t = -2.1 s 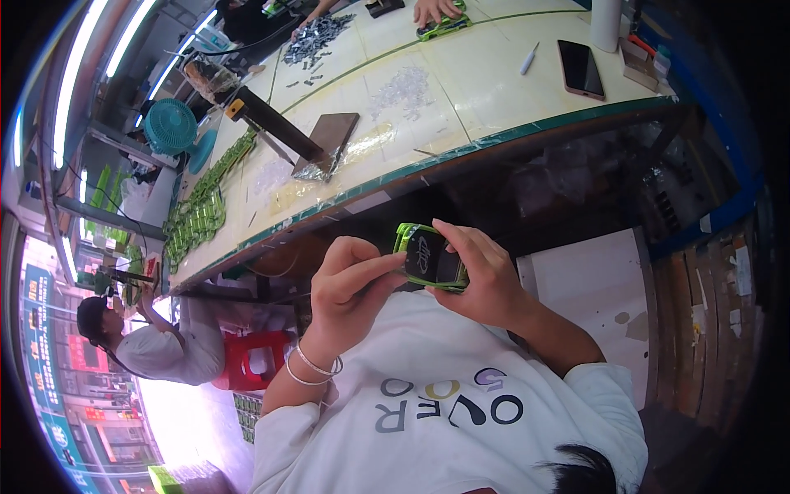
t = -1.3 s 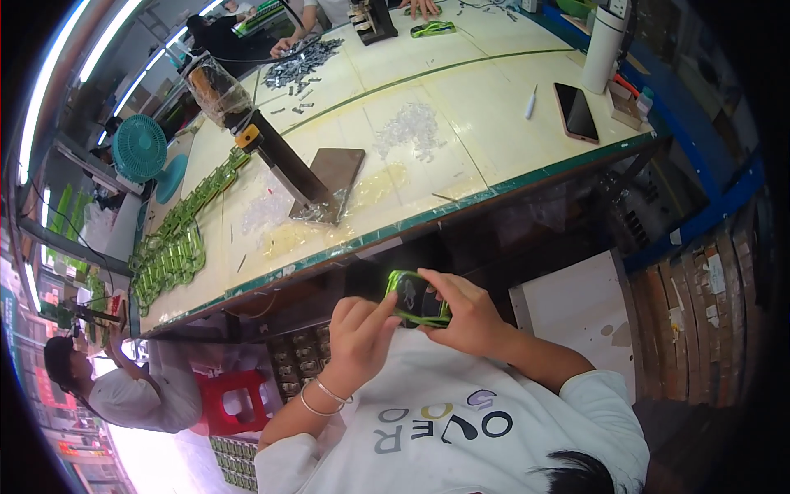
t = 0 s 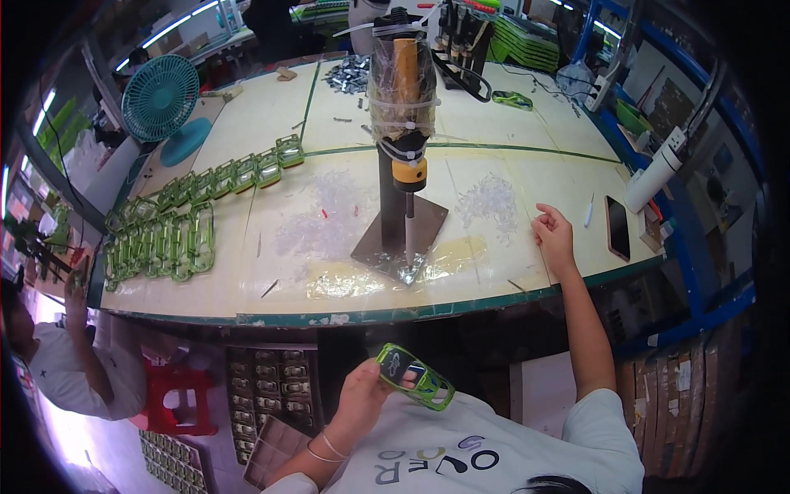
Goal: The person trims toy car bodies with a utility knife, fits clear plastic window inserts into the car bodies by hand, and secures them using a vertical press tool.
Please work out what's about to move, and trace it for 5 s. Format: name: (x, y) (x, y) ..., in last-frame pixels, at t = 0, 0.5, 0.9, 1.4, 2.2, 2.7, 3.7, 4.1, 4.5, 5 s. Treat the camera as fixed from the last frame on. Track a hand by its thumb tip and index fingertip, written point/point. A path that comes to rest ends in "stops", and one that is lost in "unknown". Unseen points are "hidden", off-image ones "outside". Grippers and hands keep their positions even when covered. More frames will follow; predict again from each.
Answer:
green toy car body: (415, 377) (413, 365) (418, 353) (432, 358) (432, 358) (431, 361) (452, 351) (434, 433) (435, 439) (413, 380)
left hand: (373, 361)/(398, 360) (378, 352)/(399, 347) (394, 351)/(414, 343) (422, 366)/(430, 355) (428, 370)/(431, 365) (426, 372)/(430, 365) (442, 370)/(438, 371) (448, 404)/(447, 406) (442, 415)/(447, 423) (398, 373)/(416, 377)
right hand: (535, 221)/(534, 219) (548, 216)/(546, 211) (521, 289)/(515, 281) (451, 344)/(444, 334) (453, 344)/(449, 341) (453, 346)/(449, 347) (465, 350)/(466, 344) (472, 371)/(466, 351) (468, 390)/(456, 375) (412, 398)/(407, 372)

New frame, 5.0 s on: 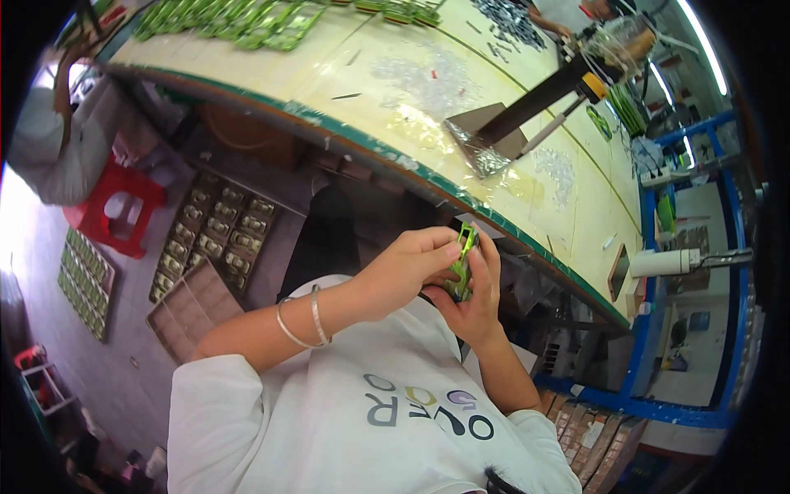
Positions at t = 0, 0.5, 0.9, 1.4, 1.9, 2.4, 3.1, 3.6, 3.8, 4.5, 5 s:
green toy car body: (460, 263) (482, 257) (467, 254) (463, 259) (467, 271) (459, 277) (474, 269) (478, 271) (478, 271) (475, 269) (468, 275)
left hand: (459, 245)/(469, 260) (471, 274)/(493, 224) (457, 289)/(476, 225) (452, 291)/(468, 233) (446, 287)/(463, 239) (446, 298)/(456, 238) (448, 281)/(465, 240) (448, 280)/(471, 262) (448, 278)/(472, 264) (447, 274)/(471, 268) (454, 284)/(453, 268)
right hand: (425, 288)/(469, 247) (444, 282)/(490, 255) (454, 283)/(467, 263) (453, 285)/(462, 269) (445, 293)/(481, 240) (448, 295)/(475, 245) (462, 289)/(488, 242) (465, 291)/(493, 244) (464, 292)/(491, 244) (460, 295)/(487, 245) (461, 295)/(487, 251)

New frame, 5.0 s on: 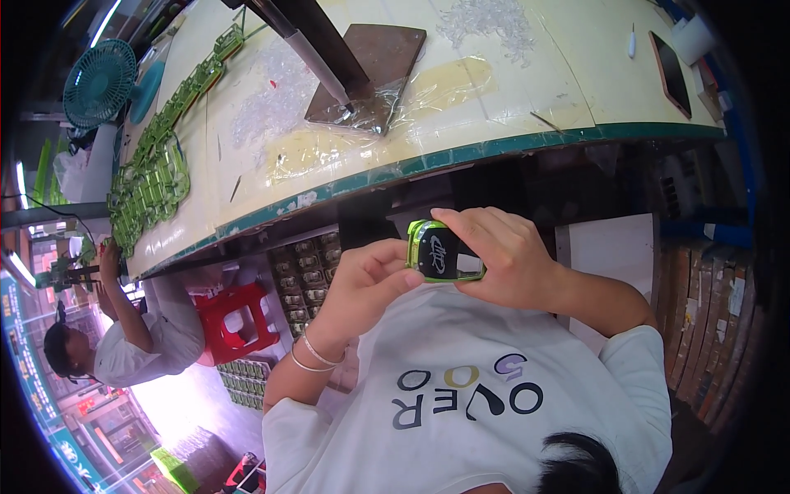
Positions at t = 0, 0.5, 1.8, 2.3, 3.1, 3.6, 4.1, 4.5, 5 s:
green toy car body: (444, 252) (450, 252) (411, 174) (410, 168) (412, 168) (418, 170) (412, 150) (412, 142) (410, 137)
left hand: (422, 281)/(426, 253) (428, 284)/(420, 226) (383, 204)/(359, 124) (374, 194)/(361, 114) (366, 188)/(369, 114) (387, 205)/(361, 115) (415, 272)/(325, 143) (424, 291)/(326, 139) (424, 287)/(329, 133)
right hand: (460, 269)/(443, 215) (456, 282)/(442, 209) (429, 108)/(372, 116) (425, 101)/(380, 100) (431, 91)/(371, 111) (454, 95)/(380, 112) (419, 87)/(366, 138) (422, 83)/(381, 117) (423, 77)/(373, 111)

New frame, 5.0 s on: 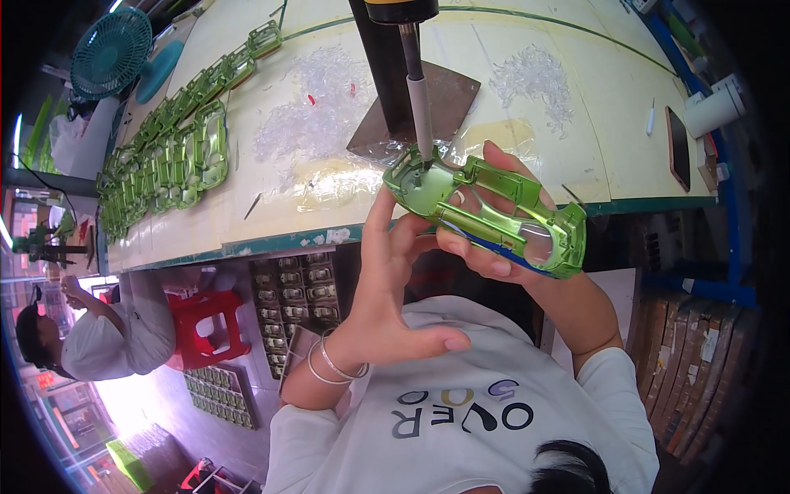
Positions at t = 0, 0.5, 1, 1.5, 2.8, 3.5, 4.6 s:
green toy car body: (485, 210) (630, 122) (579, 16) stops
green toy car body: (215, 144) (215, 144) (206, 148) (388, 299) (463, 284) (470, 280) (477, 287)
left hand: (472, 347)/(388, 178) (234, 207)/(223, 176) (207, 190)/(201, 181) (348, 269)/(362, 278) (272, 214)/(267, 205) (416, 314)/(435, 293) (455, 322)/(453, 284)
right hand: (489, 142)/(454, 175) (646, 123)/(631, 101) (587, 37)/(589, 22) (410, 322)/(392, 263) (450, 327)/(463, 252) (460, 321)/(481, 238) (472, 318)/(480, 251)

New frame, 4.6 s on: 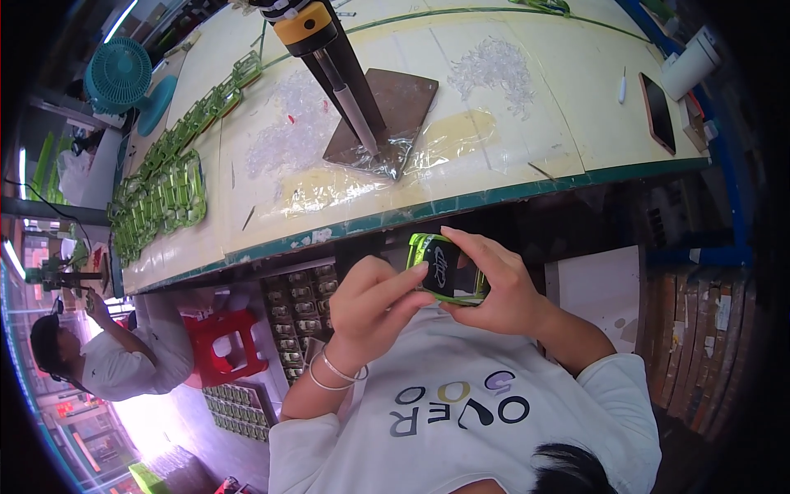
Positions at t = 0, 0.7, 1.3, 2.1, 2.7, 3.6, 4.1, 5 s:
green toy car body: (446, 268) (449, 279) (435, 286) (420, 302) (417, 308) (392, 294) (411, 215) (409, 215)
left hand: (430, 304)/(421, 266) (383, 270)/(407, 251) (392, 262)/(417, 248) (421, 276)/(437, 269) (425, 281)/(440, 278) (419, 335)/(409, 252) (419, 259)/(384, 168) (423, 257)/(390, 160)
right hand: (454, 302)/(447, 234) (533, 131)/(529, 119) (524, 141)/(530, 141) (467, 267)/(465, 262) (464, 280)/(448, 256) (434, 331)/(423, 262) (445, 173)/(406, 164) (465, 156)/(399, 162)

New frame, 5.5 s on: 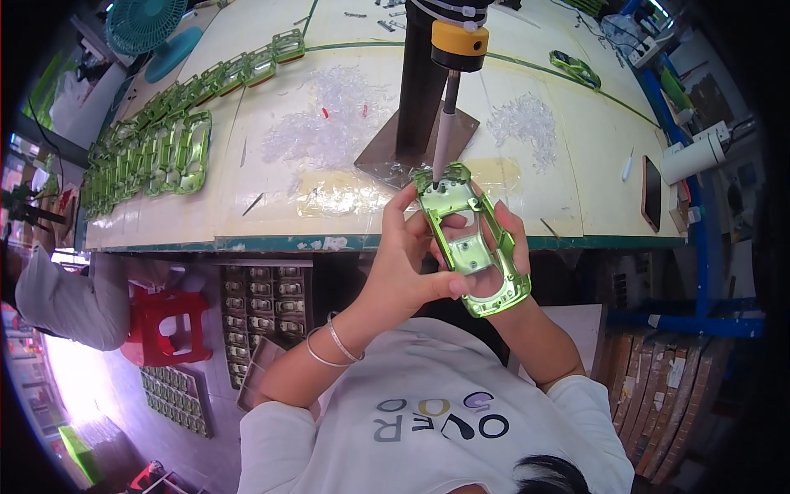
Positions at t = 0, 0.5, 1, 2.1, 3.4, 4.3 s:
green toy car body: (470, 240) (482, 225) (484, 224) (575, 95) (587, 96) (587, 96)
green toy car body: (195, 153) (195, 153) (195, 153) (195, 151) (420, 301) (460, 326)
left hand: (474, 288)/(423, 186) (462, 362)/(402, 203) (460, 377)/(399, 210) (206, 189)/(201, 175) (299, 170)/(294, 168) (293, 169)/(295, 168)
right hand: (502, 200)/(457, 177) (503, 183)/(462, 200) (496, 186)/(460, 200) (573, 112)/(583, 93) (411, 332)/(425, 265) (435, 353)/(465, 294)

